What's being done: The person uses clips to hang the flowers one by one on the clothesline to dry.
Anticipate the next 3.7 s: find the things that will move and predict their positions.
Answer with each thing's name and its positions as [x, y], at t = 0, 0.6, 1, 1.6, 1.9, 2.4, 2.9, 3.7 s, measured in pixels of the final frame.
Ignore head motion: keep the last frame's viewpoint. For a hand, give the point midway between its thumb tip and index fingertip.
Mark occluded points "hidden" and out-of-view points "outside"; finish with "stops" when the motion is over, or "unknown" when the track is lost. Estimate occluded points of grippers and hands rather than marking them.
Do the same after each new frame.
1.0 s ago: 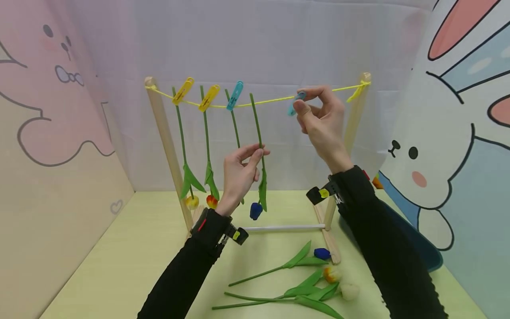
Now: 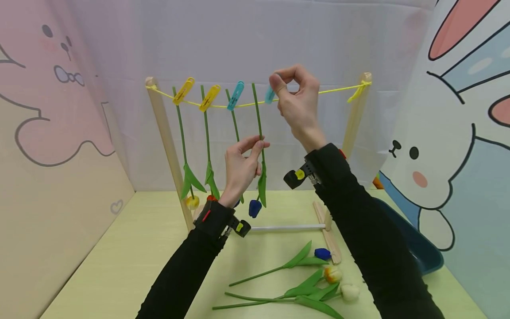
light blue clothespin: [272, 93] [263, 95] [262, 99] stops
left hand: [263, 140] [264, 139] [264, 139] [263, 139] [260, 146] [274, 211] [271, 260] [264, 268]
right hand: [271, 78] [263, 80] [261, 83] [263, 85] [272, 85] [313, 140] [343, 183] [365, 205]

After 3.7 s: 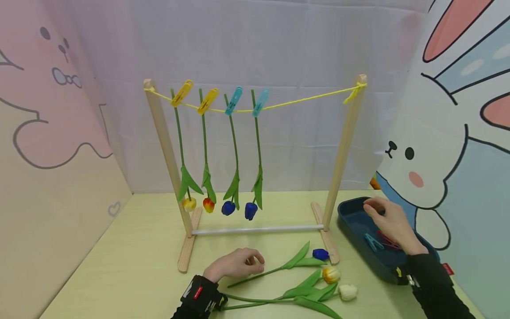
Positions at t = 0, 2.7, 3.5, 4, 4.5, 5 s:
light blue clothespin: [373, 242] [373, 242] [373, 242] [369, 238] [367, 228] [363, 201]

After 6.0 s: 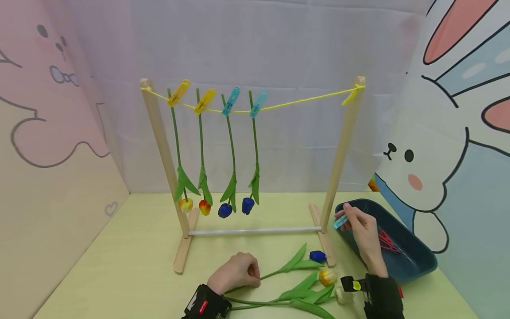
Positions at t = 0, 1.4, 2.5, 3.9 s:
blue tulip: [280, 270] [278, 267] [275, 233] [256, 203]
light blue clothespin: [342, 222] [335, 222] [340, 219] [337, 196]
left hand: [258, 283] [255, 277] [249, 237] [246, 190]
right hand: [341, 212] [337, 215] [344, 210] [343, 187]

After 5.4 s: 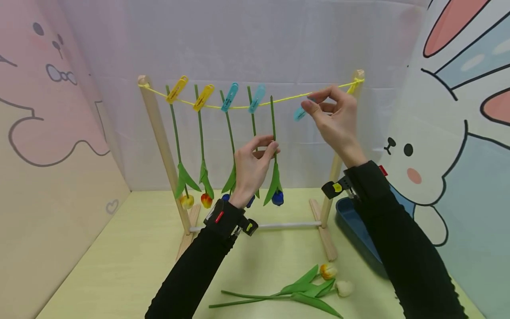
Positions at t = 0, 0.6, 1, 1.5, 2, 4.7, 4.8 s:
light blue clothespin: [301, 113] [291, 93] [285, 93] [279, 97] stops
left hand: [276, 141] [276, 134] [275, 133] [274, 133] [273, 133] [263, 273] [263, 274]
right hand: [306, 103] [294, 81] [287, 80] [280, 84] [280, 85] unknown

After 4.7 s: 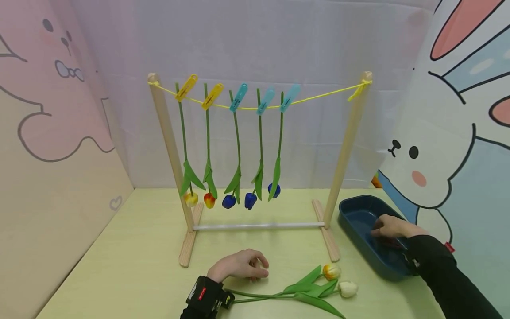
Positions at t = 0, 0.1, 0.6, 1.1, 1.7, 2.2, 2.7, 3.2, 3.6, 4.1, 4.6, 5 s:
white tulip: [292, 295] [292, 295] [292, 295] [292, 295] [292, 292] [289, 283] [286, 276] [286, 270] [287, 261] [283, 250] [276, 249] [280, 248]
red clothespin: hidden hidden [372, 216] [346, 217] [347, 217] [355, 220] [355, 217] [355, 218] [356, 216] stops
yellow and white tulip: [281, 293] [281, 293] [281, 293] [281, 293] [281, 293] [281, 293] [281, 293] [281, 293] [279, 287] [273, 282] stops
left hand: [267, 273] [267, 273] [267, 283] [270, 292] [266, 294] [266, 286] [263, 271] [265, 263] [269, 246] [269, 235] [262, 231] [261, 222]

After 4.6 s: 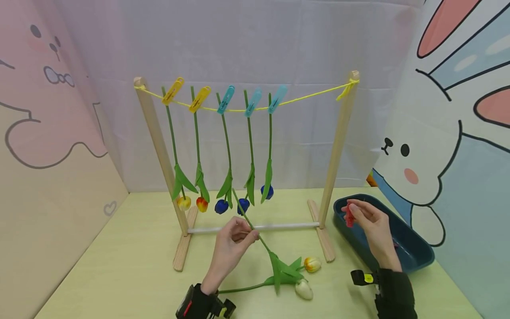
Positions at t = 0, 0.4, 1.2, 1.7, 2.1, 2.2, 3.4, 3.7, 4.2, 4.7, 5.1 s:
white tulip: [269, 251] [272, 249] [267, 231] [281, 194] [289, 169] [291, 163] [290, 153] [290, 153] [290, 152] [290, 147] [290, 147]
red clothespin: [349, 214] [348, 212] [346, 195] [340, 148] [325, 109] [323, 104] [303, 94] stops
left hand: [254, 233] [253, 224] [264, 212] [278, 184] unknown
right hand: [347, 205] [347, 203] [352, 190] [345, 141] [331, 100] [329, 93] [307, 78] [305, 79] [304, 84] [338, 177] [363, 214]

